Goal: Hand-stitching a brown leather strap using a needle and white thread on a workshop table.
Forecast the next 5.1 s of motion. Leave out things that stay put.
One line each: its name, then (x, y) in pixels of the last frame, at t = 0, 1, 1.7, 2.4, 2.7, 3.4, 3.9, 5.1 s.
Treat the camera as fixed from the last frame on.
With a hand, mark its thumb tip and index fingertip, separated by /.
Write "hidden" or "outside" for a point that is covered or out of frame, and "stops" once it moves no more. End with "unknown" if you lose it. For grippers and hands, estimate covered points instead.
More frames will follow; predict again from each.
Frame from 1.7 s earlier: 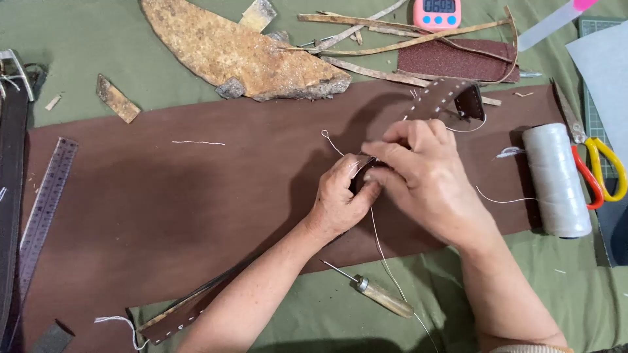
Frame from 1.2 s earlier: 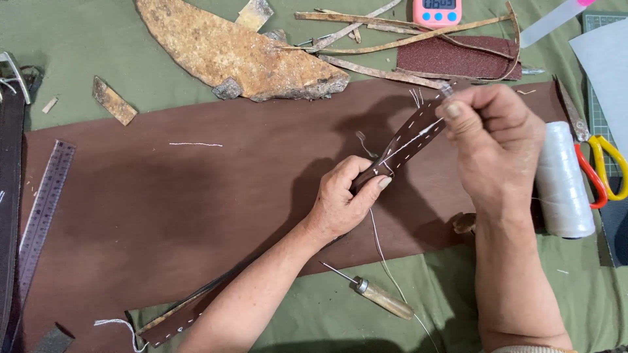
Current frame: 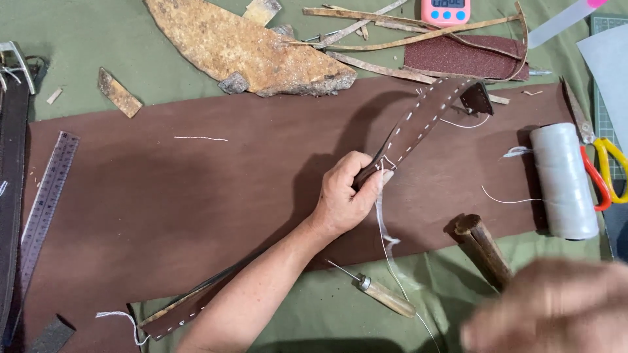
brown leather strap with white stitching: (373, 171) (374, 169) (370, 167) (384, 166) (362, 157) (370, 162) (360, 156) (361, 160)
needle with white thread: (391, 240) (379, 162) (375, 162) (384, 160) (377, 154) (373, 156) (387, 194) (377, 164)
left hand: (385, 174)/(370, 178) (380, 173)/(371, 164) (376, 169)/(369, 166) (377, 169)/(377, 161) (371, 161)/(364, 154) (373, 169)/(368, 158) (373, 159)/(360, 159) (370, 165)/(361, 160)
right hand: outside/(470, 347) (393, 166)/(384, 170) (389, 167)/(380, 163) (399, 164)/(397, 169) (394, 159)/(385, 162) (381, 164)/(384, 165) (400, 218)/(412, 225) (390, 173)/(396, 180)

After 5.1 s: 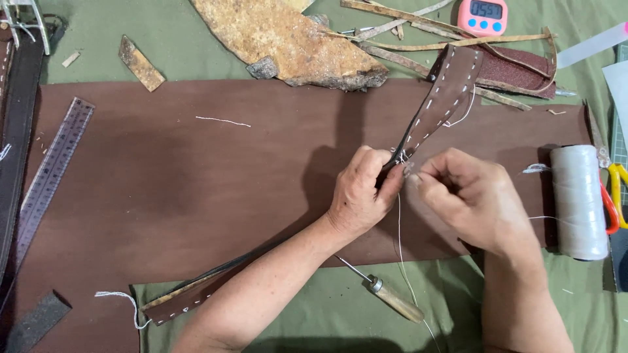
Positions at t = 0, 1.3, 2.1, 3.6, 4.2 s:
needle with white thread: (408, 170) (421, 163) (420, 223) (412, 160) (459, 183)
left hand: (401, 169)/(390, 163) (405, 171)/(393, 165) (403, 162)/(382, 164) stops
right hand: (421, 180)/(426, 188) (438, 166)/(439, 176) (453, 293)/(454, 298) (424, 165)/(420, 162) (495, 208)/(492, 203)

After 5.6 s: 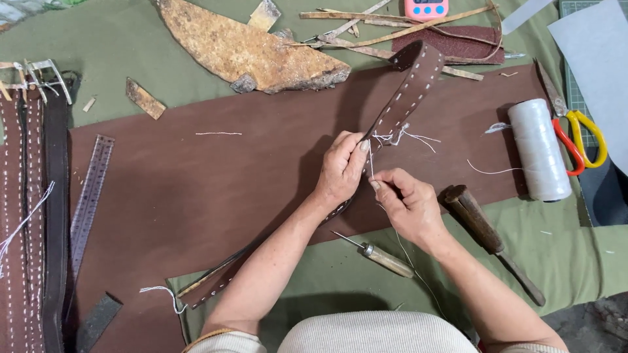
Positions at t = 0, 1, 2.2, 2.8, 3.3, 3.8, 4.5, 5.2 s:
brown leather strap with white stitching: (367, 157) (368, 157) (371, 159) (381, 153) (392, 157) (390, 156) (395, 162) (385, 168)
needle with white thread: (372, 167) (364, 178) (396, 150) (412, 166) (404, 156) (396, 159) (394, 167) (417, 166)
left hand: (363, 144)/(370, 140) (365, 146)/(372, 151) (370, 144)/(372, 154) (379, 149)/(380, 149) (384, 159)/(388, 157) (386, 160)/(388, 158) (387, 164)/(390, 160) (381, 162)/(387, 156)
right hand: (376, 185)/(370, 183) (366, 199)/(361, 196) (408, 154)/(407, 154) (434, 178)/(431, 180) (410, 166)/(416, 147) (403, 163)/(402, 164) (400, 176)/(394, 175) (433, 173)/(428, 175)

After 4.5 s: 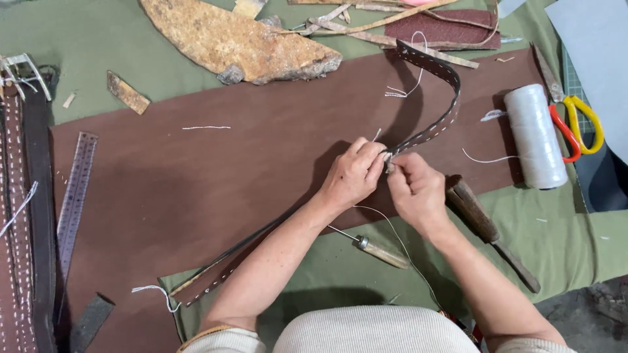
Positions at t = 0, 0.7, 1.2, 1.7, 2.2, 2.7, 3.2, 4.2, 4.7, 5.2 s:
brown leather strap with white stitching: (390, 154) (380, 160) (374, 158) (377, 158) (373, 175) (373, 187) (395, 218) (407, 226) (409, 226) (416, 221)
needle with white thread: (389, 160) (411, 158) (430, 211) stops
awl with light wooden handle: (373, 249) (373, 249) (373, 249) (372, 247) (409, 197) (396, 191) (398, 190) stops
left hand: (382, 156)/(385, 151) (375, 154)/(382, 147) (372, 152)/(377, 149) (375, 150)/(381, 144) (372, 166)/(372, 155) (372, 178)/(371, 165) (395, 205)/(397, 189) (406, 226)/(409, 222) (409, 219)/(412, 214) (409, 217)/(415, 205)
right hand: (395, 168)/(389, 167) (429, 165)/(424, 166) (442, 189)/(438, 187) (368, 258)/(362, 243) (406, 206)/(404, 189) (394, 197)/(391, 184) (397, 199)/(388, 191) (421, 190)/(415, 188) (419, 191)/(411, 190) (432, 189)/(420, 194)

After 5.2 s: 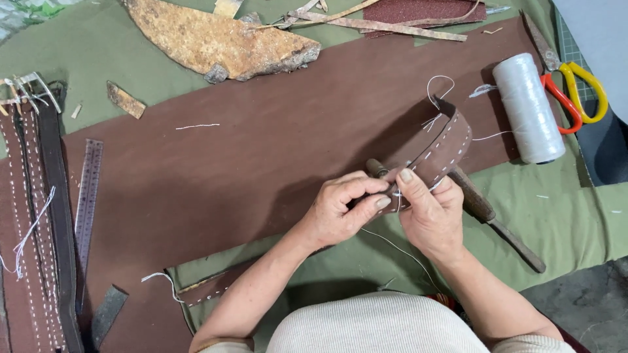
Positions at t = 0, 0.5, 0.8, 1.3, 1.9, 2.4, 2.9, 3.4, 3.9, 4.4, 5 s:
brown leather strap with white stitching: (391, 201) (379, 191) (380, 191) (384, 195) (381, 196) (389, 196) (389, 186) (374, 194) (375, 208) (372, 207) (370, 202)
awl with light wooden handle: (378, 171) (375, 171) (375, 169) (373, 168) (376, 167) (376, 163) (376, 162) (374, 156) hidden hidden hidden
left hand: (384, 197)/(390, 186) (383, 197)/(383, 192) (384, 198)/(382, 197) (386, 199)/(382, 196) (381, 184)/(385, 187) (388, 185)/(389, 185) (385, 179)/(386, 175) (373, 177)/(379, 183) (370, 191)/(373, 195) (366, 193)/(367, 200) (364, 189)/(369, 196)
right hand: (405, 168)/(395, 174) (398, 167)/(382, 166) (396, 169)/(388, 172) (399, 169)/(389, 174) (421, 163)/(395, 169) (408, 161)/(391, 169) (405, 156)/(391, 168) (418, 195)/(383, 164) (379, 194)/(380, 201) (371, 203)/(370, 204) (381, 202)/(385, 201)

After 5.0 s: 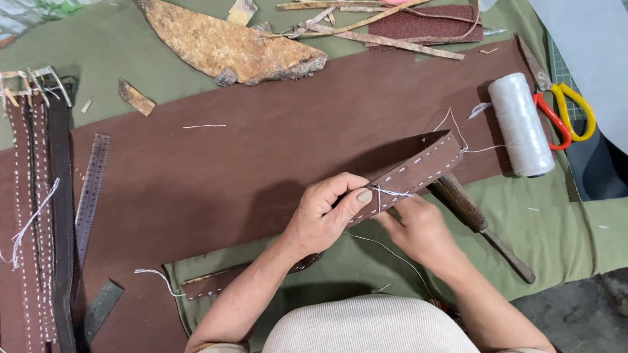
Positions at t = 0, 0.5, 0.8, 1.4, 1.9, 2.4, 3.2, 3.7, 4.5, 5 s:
brown leather strap with white stitching: (371, 204) (373, 210) (371, 211) (374, 211) (377, 211) (373, 208) (381, 213) (380, 214) (365, 197) (350, 182)
needle with white thread: (395, 193) (384, 194) (389, 195) (388, 191) (383, 191) (384, 192) (394, 189) (378, 170) (430, 159) (462, 152)
left hand: (366, 191)/(370, 198) (373, 196)/(374, 208) (373, 193)/(377, 204) (377, 193)/(379, 204) (381, 192)/(384, 203) (375, 188)/(382, 199) (379, 203)/(382, 202) (374, 208)/(364, 202) (361, 186)/(363, 179) (348, 168)/(350, 165)
right hand: (380, 208)/(384, 207) (397, 197)/(394, 189) (398, 195)/(396, 190) (391, 182)/(395, 192) (381, 188)/(387, 191) (393, 200)/(388, 195) (421, 182)/(397, 168) (390, 134)/(382, 130) (414, 155)/(410, 151) (371, 182)/(365, 214)

